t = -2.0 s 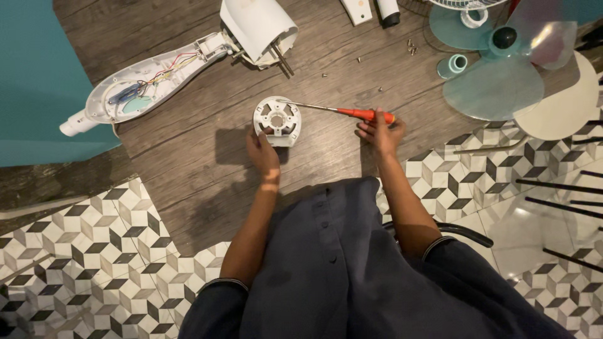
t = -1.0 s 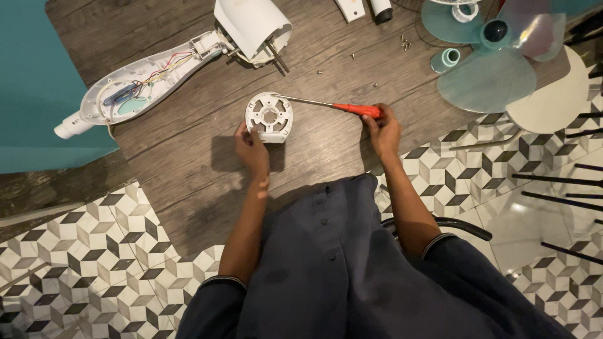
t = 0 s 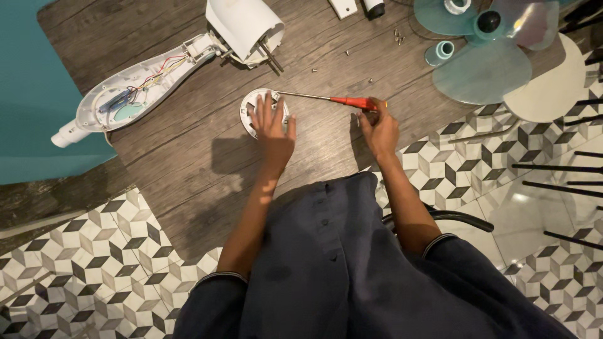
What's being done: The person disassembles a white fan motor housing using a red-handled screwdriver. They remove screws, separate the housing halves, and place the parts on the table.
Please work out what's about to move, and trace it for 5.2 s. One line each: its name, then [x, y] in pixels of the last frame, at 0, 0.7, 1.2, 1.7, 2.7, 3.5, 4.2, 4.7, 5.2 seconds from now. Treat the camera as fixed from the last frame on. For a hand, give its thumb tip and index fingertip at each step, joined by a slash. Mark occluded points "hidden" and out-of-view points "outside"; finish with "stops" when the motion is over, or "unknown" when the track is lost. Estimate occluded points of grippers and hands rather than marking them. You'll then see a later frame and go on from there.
small metal screw: [347, 52] [347, 52] [347, 52] [347, 52] [347, 52] [347, 52] [366, 82] [406, 67] hidden
left hand: [293, 116]/[282, 97] [319, 114]/[312, 92] [356, 116]/[353, 94] [380, 102]/[375, 81] [401, 87]/[397, 62] [361, 102]/[350, 81] [357, 104]/[347, 82] [384, 99]/[376, 71] [396, 89]/[392, 62]
right hand: [359, 114]/[371, 99] [368, 105]/[376, 95] [369, 90]/[372, 83] [396, 79]/[395, 75] [417, 52]/[424, 44] [368, 76]/[368, 67] [374, 86]/[372, 81] [414, 66]/[424, 61] [416, 51]/[426, 45]

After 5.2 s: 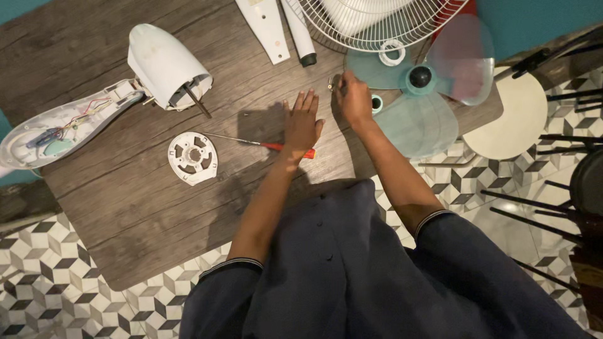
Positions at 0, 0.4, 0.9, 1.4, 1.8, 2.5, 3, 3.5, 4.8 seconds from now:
small metal screw: [245, 114] [245, 114] [245, 114] [245, 114] [245, 113] [287, 114] hidden hidden hidden
left hand: [324, 122]/[317, 96] [323, 124]/[317, 96] [309, 134]/[305, 112] [263, 148]/[252, 129] [246, 152]/[236, 134] [257, 146]/[242, 128] [308, 131]/[297, 109] [310, 125]/[300, 105] [233, 147]/[227, 129]
right hand: [337, 87]/[344, 82] [339, 87]/[345, 84] [315, 117]/[315, 110] [263, 129]/[262, 120] [238, 125]/[236, 117] [280, 120]/[281, 117] [337, 91]/[340, 84] [333, 83]/[337, 79] [238, 144]/[235, 134]

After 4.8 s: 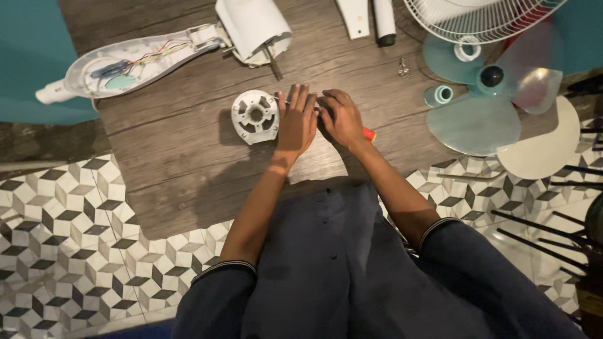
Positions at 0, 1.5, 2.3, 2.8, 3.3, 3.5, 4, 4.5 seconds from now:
round white motor cover plate: [256, 116] [295, 102] [307, 108] [334, 97] [356, 62] [357, 47] outside outside
left hand: [316, 113]/[314, 94] [289, 105]/[277, 91] [291, 108]/[299, 95] [338, 128]/[308, 85] [363, 94]/[338, 52] [362, 77]/[345, 40] [360, 19]/outside outside
right hand: [322, 110]/[321, 100] [296, 118]/[302, 95] [325, 119]/[328, 108] [356, 104]/[359, 92] [374, 80]/[383, 58] [374, 67]/[383, 45] [369, 23]/outside [365, 11]/outside

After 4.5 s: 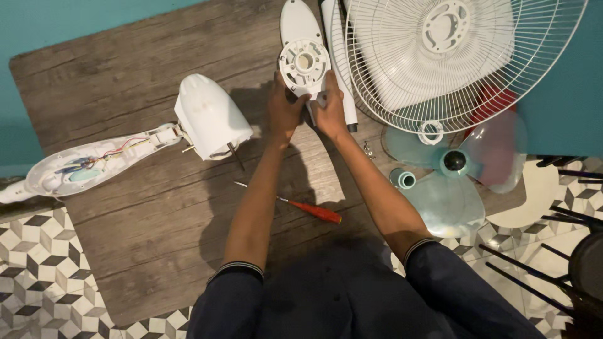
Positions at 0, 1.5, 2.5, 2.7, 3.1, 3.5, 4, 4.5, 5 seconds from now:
red-handled screwdriver: [293, 202] [293, 202] [293, 202] [293, 202] [283, 201] [296, 202] [336, 188] [341, 178] [339, 181]
left hand: [310, 96]/[282, 67] [292, 185]/[280, 166] [233, 202]/[218, 183] [235, 205]/[222, 184] [243, 209]/[231, 187] [260, 209]/[249, 183] [292, 204]/[283, 179] stops
right hand: [315, 101]/[331, 71] [299, 186]/[298, 164] [254, 203]/[251, 188] [257, 203]/[255, 188] [287, 214]/[284, 200] [305, 216]/[306, 207] [338, 201]/[343, 196] [344, 188]/[347, 183] [334, 198]/[340, 187]

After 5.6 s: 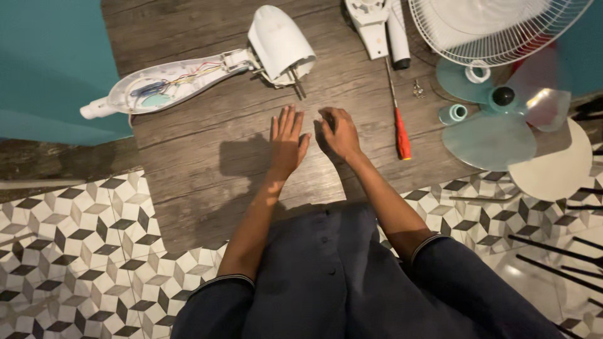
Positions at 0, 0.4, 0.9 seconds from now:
left hand: [309, 135]/[301, 111] [279, 108]/[260, 77] [282, 90]/[268, 67]
right hand: [321, 119]/[323, 110] [301, 95]/[304, 89] [304, 99]/[306, 100]

